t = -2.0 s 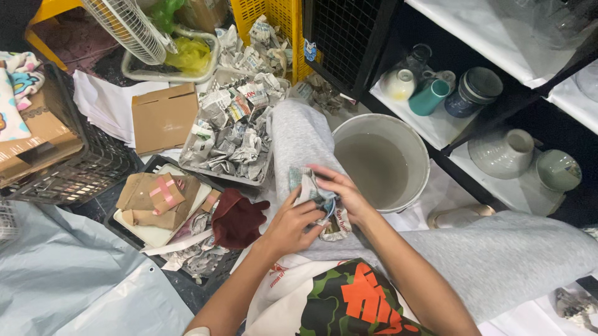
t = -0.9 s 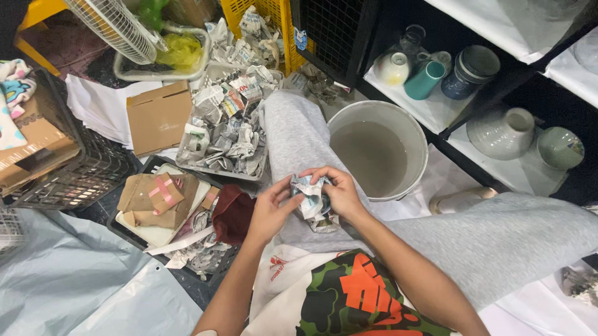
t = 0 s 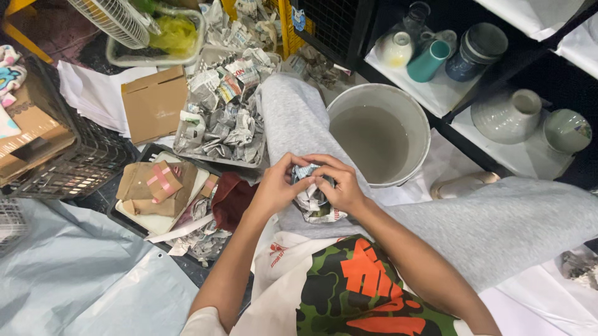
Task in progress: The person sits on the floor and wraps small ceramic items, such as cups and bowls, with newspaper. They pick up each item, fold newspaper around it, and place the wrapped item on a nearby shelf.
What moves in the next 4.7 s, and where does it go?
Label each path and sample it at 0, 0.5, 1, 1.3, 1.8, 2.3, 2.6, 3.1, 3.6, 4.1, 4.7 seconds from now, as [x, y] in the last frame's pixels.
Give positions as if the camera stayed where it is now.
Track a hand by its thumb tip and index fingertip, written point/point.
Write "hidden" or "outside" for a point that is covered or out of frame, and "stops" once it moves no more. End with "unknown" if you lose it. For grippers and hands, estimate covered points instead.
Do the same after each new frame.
small ceramic bowl wrapped in newspaper: [314, 190] [320, 194] [317, 192] [315, 190] [315, 185] [316, 177] [322, 173] [324, 165] [323, 187] [331, 198] [373, 173]
left hand: [312, 181]/[304, 166] [307, 177]/[322, 164] [314, 177]/[327, 165] [308, 178]/[324, 164] [302, 218]/[316, 196] [322, 204]/[315, 192] [327, 195]/[317, 191] [337, 190]/[329, 186] [346, 220]/[309, 158] [351, 210]/[332, 200] [367, 157]/[352, 176]
right hand: [318, 179]/[313, 177] [354, 200]/[341, 187] [336, 216]/[329, 207] [324, 200]/[323, 194] [323, 195]/[323, 189] [326, 186]/[325, 178] [323, 178]/[355, 147] [336, 172]/[336, 165] [331, 189]/[317, 171] [335, 187]/[325, 184] [378, 172]/[385, 160]

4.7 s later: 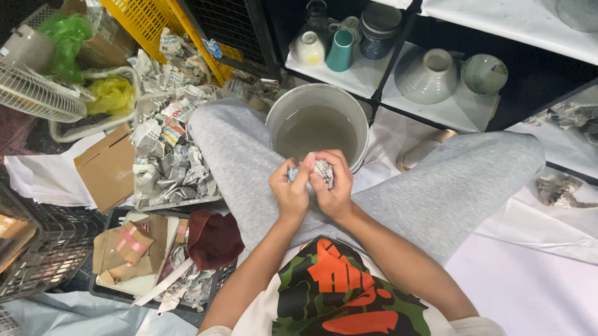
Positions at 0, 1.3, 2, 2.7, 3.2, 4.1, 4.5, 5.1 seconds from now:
small ceramic bowl wrapped in newspaper: [313, 173] [329, 162] [359, 152] [348, 148] [361, 145] [357, 158] [376, 155] [426, 127]
left hand: [306, 159]/[299, 181] [304, 146]/[320, 141] [340, 126]/[349, 132] [336, 121]/[341, 136] [331, 122]/[346, 124] [350, 127]/[341, 151] [369, 128]/[366, 150] [409, 94]/[414, 116]
right hand: [313, 172]/[318, 158] [350, 145]/[342, 157] [375, 131]/[367, 139] [366, 129]/[357, 134] [383, 124]/[370, 128] [361, 134]/[367, 157] [393, 128]/[384, 148] [470, 114]/[473, 112]

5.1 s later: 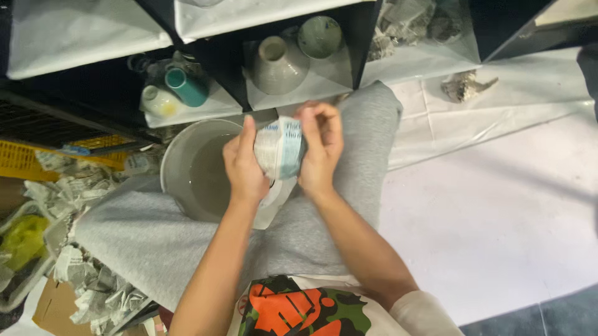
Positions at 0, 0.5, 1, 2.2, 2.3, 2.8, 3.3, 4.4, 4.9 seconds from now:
small ceramic bowl wrapped in newspaper: [279, 148] [375, 102] [422, 40] hidden hidden hidden hidden hidden hidden
left hand: [248, 124]/[269, 140] [362, 72]/[380, 82] [397, 20]/[414, 37] [403, 45]/[405, 50] [399, 43]/[402, 48] [328, 172]/[336, 139] [172, 206]/[160, 187] [144, 278]/[143, 280] [153, 288]/[119, 296]
right hand: [305, 120]/[307, 115] [339, 130]/[374, 87] [392, 54]/[449, 15] [405, 15]/[411, 4] [409, 12]/outside [351, 95]/[351, 79] [182, 215]/[168, 192] [120, 302]/[111, 290] [126, 302]/[117, 290]

